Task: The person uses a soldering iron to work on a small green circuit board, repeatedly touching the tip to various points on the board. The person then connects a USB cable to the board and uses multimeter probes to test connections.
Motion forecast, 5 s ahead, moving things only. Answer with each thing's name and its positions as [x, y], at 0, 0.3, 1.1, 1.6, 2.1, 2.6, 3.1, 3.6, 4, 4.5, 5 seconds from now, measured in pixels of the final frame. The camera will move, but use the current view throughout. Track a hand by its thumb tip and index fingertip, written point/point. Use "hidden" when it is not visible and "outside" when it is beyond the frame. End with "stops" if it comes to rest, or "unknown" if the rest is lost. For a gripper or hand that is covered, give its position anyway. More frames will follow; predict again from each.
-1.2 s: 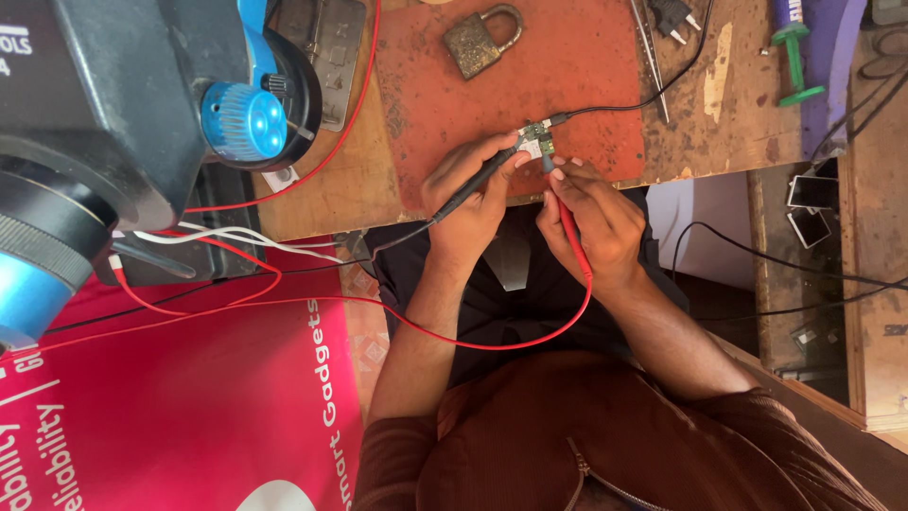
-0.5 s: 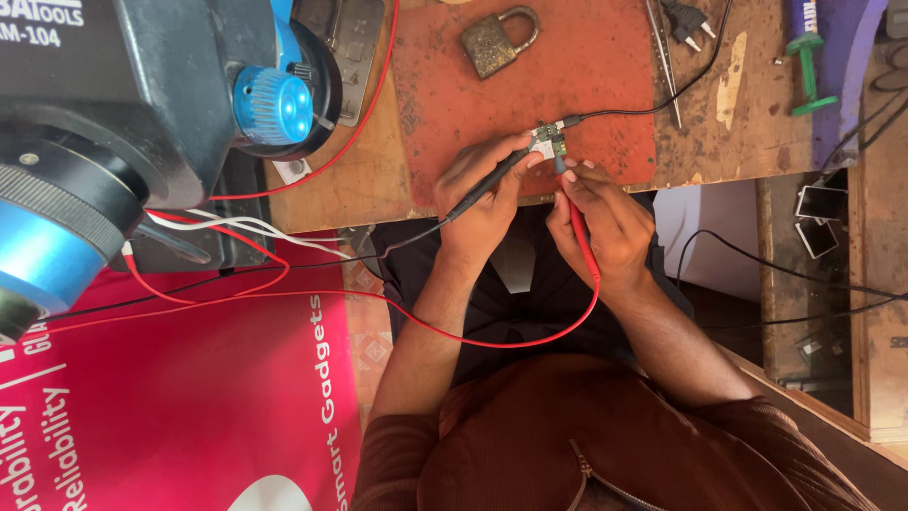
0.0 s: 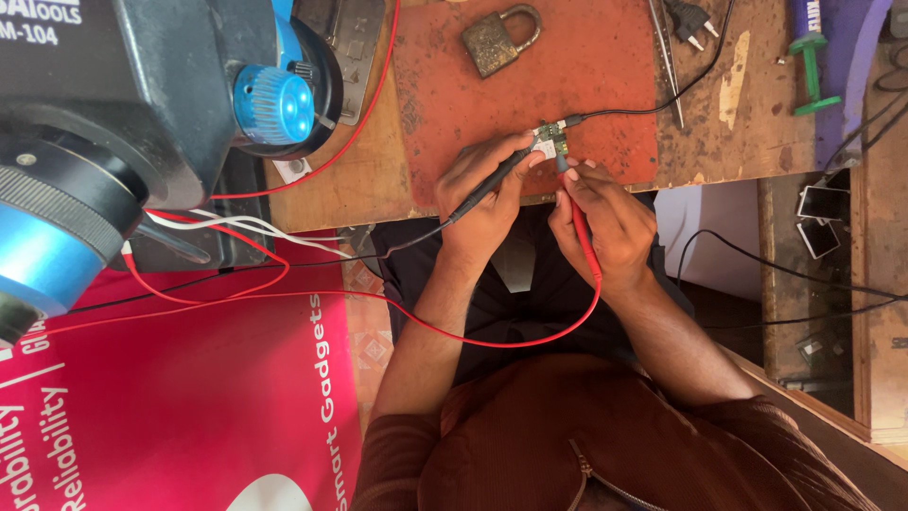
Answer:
red multimeter probe: [580, 224] [581, 225] [579, 237] [570, 229] [571, 223] [574, 223] [594, 210] [525, 276] hidden hidden hidden
black multimeter probe: [492, 182] [494, 184] [496, 179] [501, 174] [499, 174] [499, 175] [457, 191] [347, 305] hidden hidden hidden
left hand: [533, 154]/[526, 136] [535, 155]/[528, 137] [528, 156]/[525, 138] [530, 162]/[524, 141] [527, 161]/[521, 138] [531, 159]/[524, 138] [507, 177]/[491, 155] [368, 305]/[372, 285] [306, 450]/[304, 453] [141, 480]/[128, 482] [243, 404]/[228, 410]
right hand: [562, 185]/[569, 174] [562, 188]/[570, 178] [561, 189]/[564, 174] [551, 191]/[555, 181] [556, 190]/[559, 182] [558, 189]/[561, 181] [574, 184]/[581, 177] [498, 270]/[502, 262] [382, 375]/[339, 358] [542, 233]/[530, 211] [623, 171]/[616, 155]

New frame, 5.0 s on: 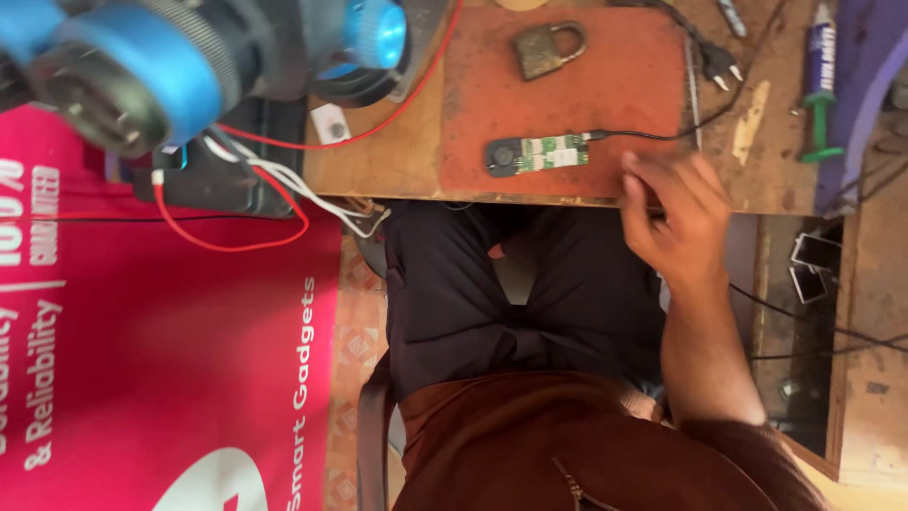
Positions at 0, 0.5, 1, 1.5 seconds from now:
small green circuit board: [539, 153] [539, 153] [583, 166] [575, 150]
black USB cable: [638, 133] [613, 140] [627, 167] [663, 155]
left hand: [226, 364]/[209, 368] [413, 255]/[389, 226] [591, 190]/[585, 127] [593, 170]/[572, 118]
right hand: [632, 175]/[628, 159] [607, 146]/[609, 128] [621, 171]/[627, 152] [648, 133]/[660, 125]

